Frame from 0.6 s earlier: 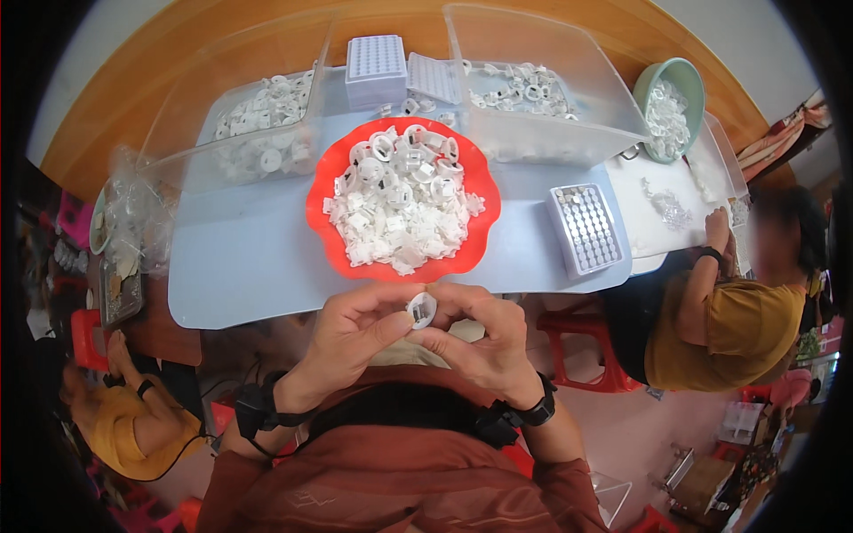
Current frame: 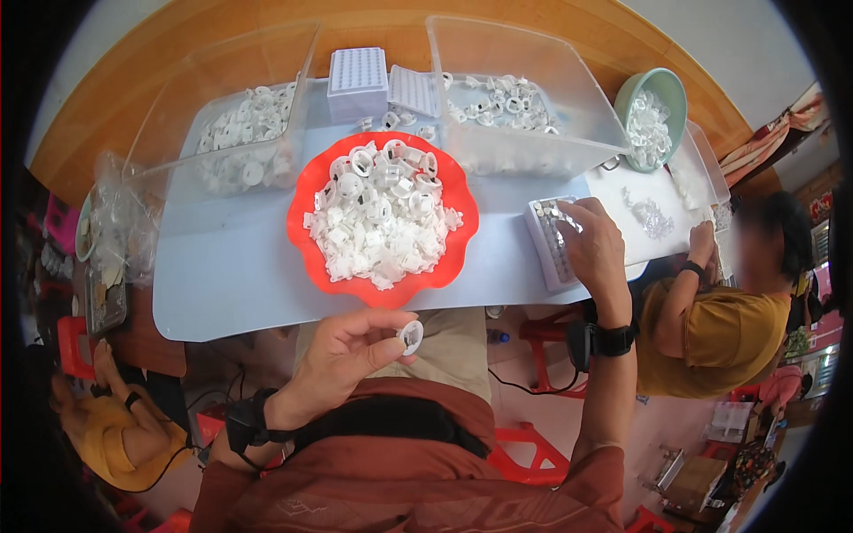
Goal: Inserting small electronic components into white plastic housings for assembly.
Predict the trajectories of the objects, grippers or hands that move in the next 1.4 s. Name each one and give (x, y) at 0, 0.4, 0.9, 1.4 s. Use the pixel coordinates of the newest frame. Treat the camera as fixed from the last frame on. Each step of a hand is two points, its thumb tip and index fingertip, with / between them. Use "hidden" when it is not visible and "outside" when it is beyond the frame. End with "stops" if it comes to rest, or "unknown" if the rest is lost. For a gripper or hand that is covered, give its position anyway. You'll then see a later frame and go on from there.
right hand: (565, 223)/(562, 208) (560, 216)/(558, 214) (560, 216)/(560, 212) (514, 412)/(525, 397)

